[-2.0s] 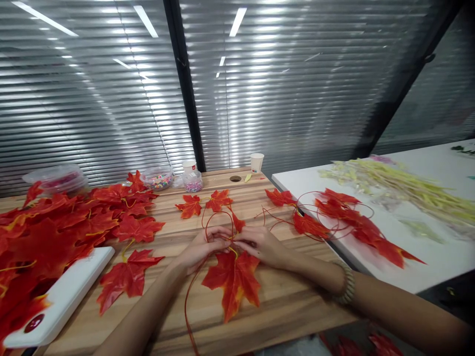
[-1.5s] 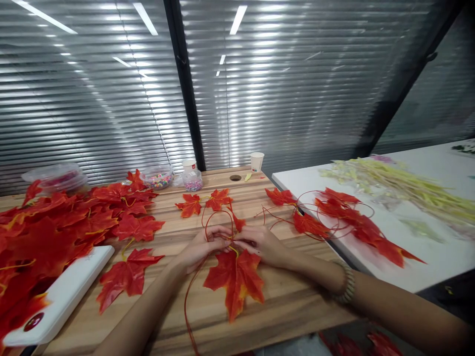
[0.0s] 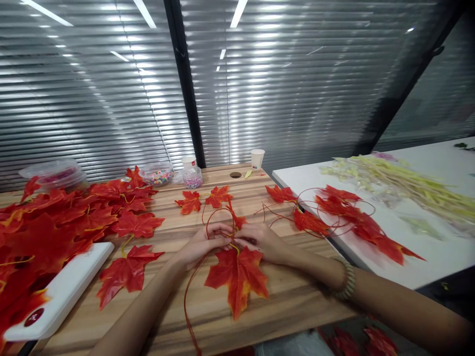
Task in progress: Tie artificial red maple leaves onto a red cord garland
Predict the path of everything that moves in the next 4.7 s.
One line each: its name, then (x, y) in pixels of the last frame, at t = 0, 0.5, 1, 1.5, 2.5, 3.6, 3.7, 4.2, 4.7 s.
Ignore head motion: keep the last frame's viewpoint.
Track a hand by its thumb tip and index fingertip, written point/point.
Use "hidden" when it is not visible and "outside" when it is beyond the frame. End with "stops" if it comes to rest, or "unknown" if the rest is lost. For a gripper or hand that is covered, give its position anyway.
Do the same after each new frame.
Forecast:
red maple leaf sprig (large and small leaf): (238, 273) (238, 273) (238, 272) (238, 268) (235, 269) (233, 271) (233, 271) (229, 267) (234, 269)

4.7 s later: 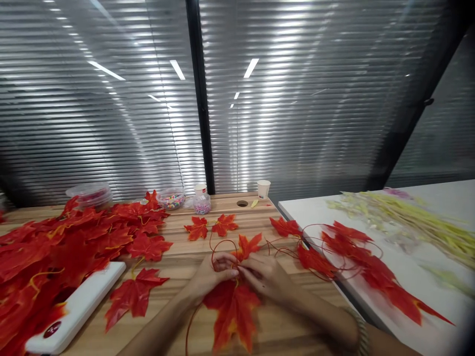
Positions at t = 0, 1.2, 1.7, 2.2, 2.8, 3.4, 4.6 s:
red maple leaf sprig (large and small leaf): (235, 304) (234, 309) (233, 303) (237, 287) (237, 293) (243, 296) (218, 264)
red garland cord: (226, 240) (219, 243) (227, 244) (222, 249) (227, 254) (228, 257) (237, 249)
left hand: (239, 275)/(237, 265) (217, 257)/(224, 254) (201, 238)/(205, 247) (214, 247)/(220, 250) (236, 268)/(234, 263) (237, 265)/(233, 266) (209, 240)/(208, 240)
right hand: (244, 272)/(240, 275) (241, 272)/(243, 275) (248, 270)/(251, 275) (249, 258)/(247, 259) (244, 263)/(239, 263) (243, 268)/(236, 267) (250, 252)/(250, 254)

